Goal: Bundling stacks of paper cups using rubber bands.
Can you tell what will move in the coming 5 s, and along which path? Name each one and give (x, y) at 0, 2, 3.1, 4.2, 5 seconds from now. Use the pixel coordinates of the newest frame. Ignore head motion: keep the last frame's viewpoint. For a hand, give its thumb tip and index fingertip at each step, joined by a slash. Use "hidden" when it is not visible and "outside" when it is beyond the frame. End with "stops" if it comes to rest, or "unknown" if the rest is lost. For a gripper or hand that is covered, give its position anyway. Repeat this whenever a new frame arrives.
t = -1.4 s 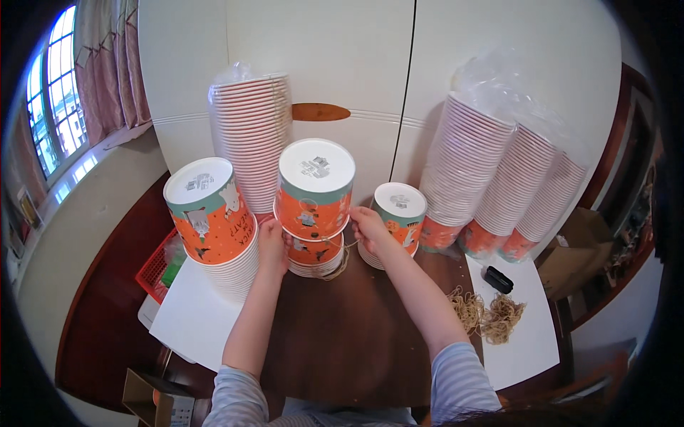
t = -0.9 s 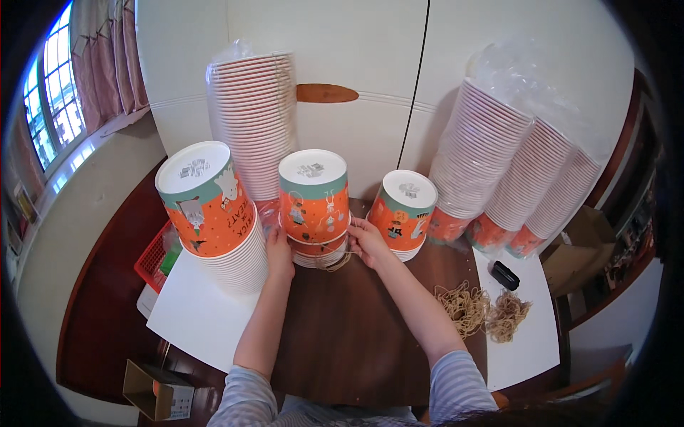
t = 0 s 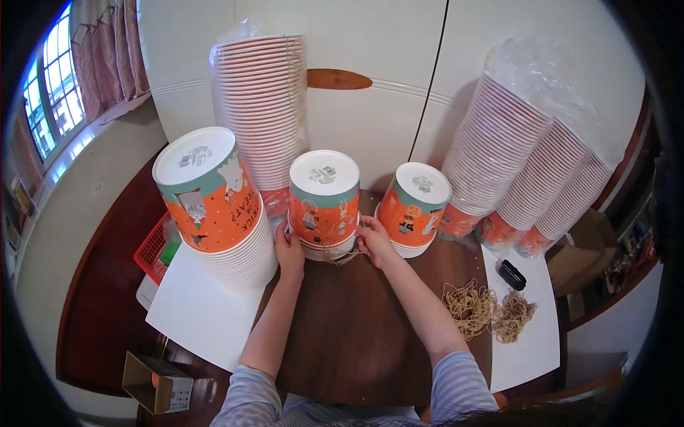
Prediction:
orange paper bucket with teal band: (414, 205) (403, 204) (479, 157) (399, 286) (395, 273)
left hand: (292, 232)/(288, 220) (368, 274)/(376, 251) (378, 276)/(381, 259) (365, 303)/(370, 292) (367, 307)/(359, 277)
right hand: (356, 227)/(357, 218) (419, 204)/(429, 202) (534, 163)/(533, 164) (455, 281)/(449, 283) (428, 299)/(428, 279)

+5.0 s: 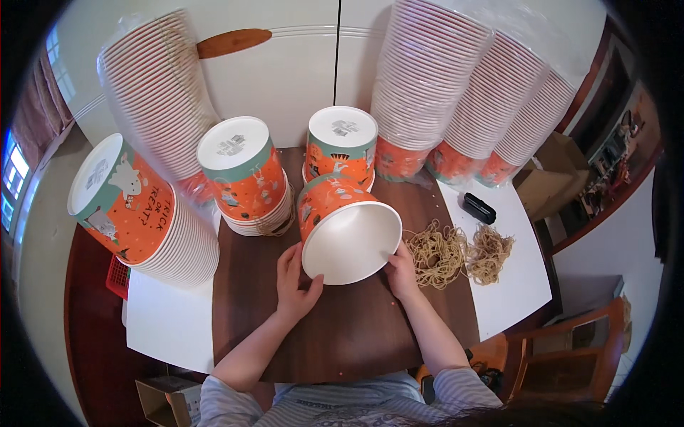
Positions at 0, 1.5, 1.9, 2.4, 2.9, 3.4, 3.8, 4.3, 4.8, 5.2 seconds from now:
orange paper bucket with teal band: (345, 230) (338, 225) (362, 231) (375, 238) (365, 241) (361, 233) (352, 222) (359, 218) (395, 261) (374, 258)
left hand: (319, 275)/(300, 245) (374, 269)/(370, 248) (351, 249)/(358, 234) (348, 253)/(358, 226) (360, 267)/(366, 230) (369, 276)/(376, 234) (366, 272)/(383, 247) (364, 298)/(391, 278) (335, 316)/(351, 317) (328, 311)/(358, 283)
right hand: (387, 253)/(383, 230) (391, 231)/(389, 224) (391, 237)/(387, 216) (382, 246)/(393, 209) (373, 261)/(381, 213) (385, 244)/(388, 230) (395, 238)/(404, 232) (423, 212)/(420, 203) (460, 298)/(428, 197) (416, 298)/(424, 193)

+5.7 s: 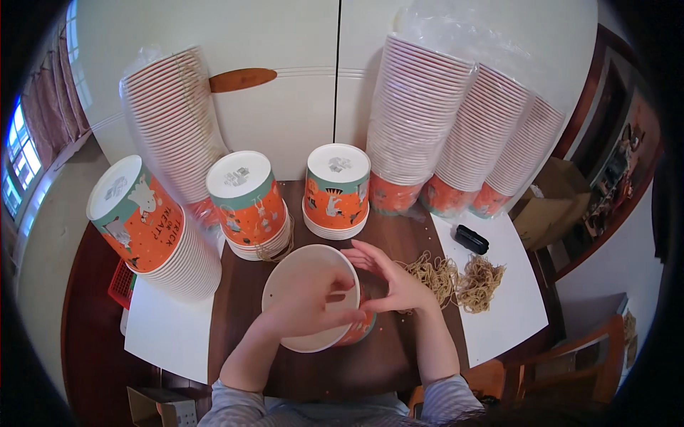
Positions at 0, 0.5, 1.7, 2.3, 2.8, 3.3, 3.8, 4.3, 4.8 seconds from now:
orange paper bucket with teal band: (316, 299) (345, 262) (303, 274) (323, 279) stops
piece of tan twine: hidden hidden hidden (399, 266) (395, 260) (389, 285) (382, 300) stops
left hand: (354, 312)/(350, 280) (344, 290)/(347, 269) (333, 303)/(331, 294) (357, 304)/(352, 275) (310, 263)/(300, 246) (369, 300)/(368, 275) (357, 306)/(358, 307) (358, 314)/(361, 311) (356, 304)/(359, 303)
right hand: (361, 311)/(354, 239) (358, 285)/(364, 252) (384, 263)/(388, 259) (411, 261)/(409, 259) (402, 250)/(405, 248) (381, 279)/(383, 272) (377, 299)/(378, 286) (371, 303)/(374, 295) (368, 305)/(373, 297)

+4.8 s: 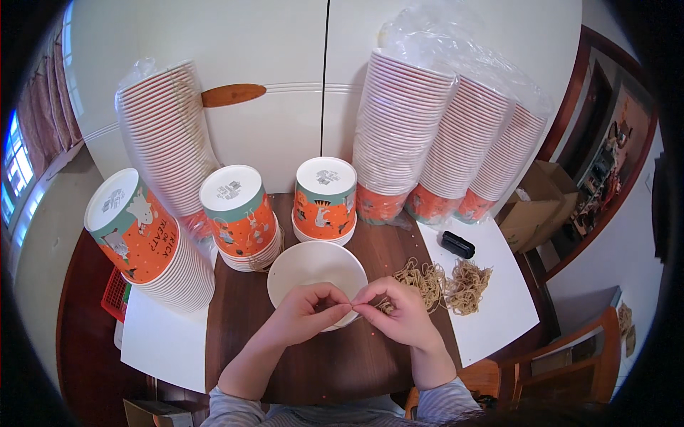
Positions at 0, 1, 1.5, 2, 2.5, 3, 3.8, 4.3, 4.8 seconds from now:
orange paper bucket with teal band: (317, 286) (317, 286) (325, 287) (327, 286) (326, 285) (324, 292) (312, 304) stops
piece of tan twine: (372, 306) (279, 325) (284, 322) (288, 323) (288, 323) (279, 301) (280, 292) (275, 296) (272, 275)
left hand: (347, 308)/(350, 307) (259, 266)/(259, 266) (277, 271)/(275, 274) (280, 269)/(280, 272) (278, 268)/(280, 271) (268, 269)/(267, 274) (234, 304)/(239, 291) (259, 296)/(272, 292) (261, 252)/(261, 244)
right hand: (359, 308)/(363, 301) (310, 285)/(310, 277) (292, 273)/(296, 268) (290, 271)/(292, 266) (291, 268)/(295, 265) (303, 260)/(305, 259) (301, 277)/(303, 273) (287, 303)/(279, 293) (281, 270)/(281, 272)

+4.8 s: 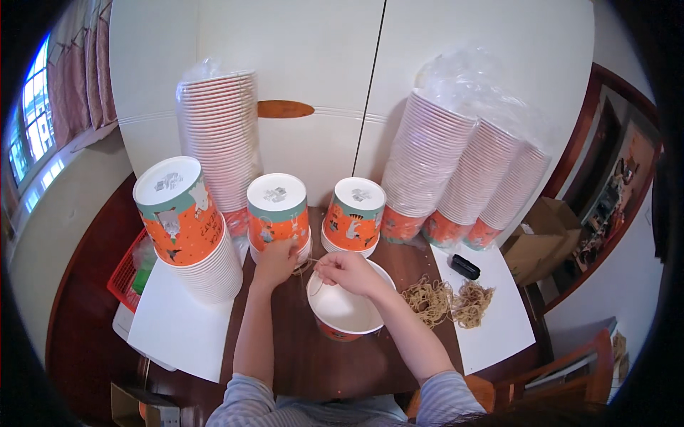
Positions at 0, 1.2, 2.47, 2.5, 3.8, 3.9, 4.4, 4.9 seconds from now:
orange paper bucket with teal band: (349, 299) (386, 288) (370, 280) stops
piece of tan twine: (307, 274) (337, 284) (330, 289) (329, 289) (331, 286) (331, 286) (337, 284) (337, 284)
left hand: (297, 254)/(298, 247) (343, 268)/(344, 270) (341, 275)/(342, 283) (341, 275)/(341, 282) (331, 274)/(327, 272) (326, 271)/(323, 267) (337, 285)/(335, 279) (335, 286)/(335, 282)
right hand: (318, 269)/(317, 272) (356, 261)/(353, 253) (350, 280)/(350, 259) (351, 280)/(352, 259) (343, 284)/(345, 281) stops

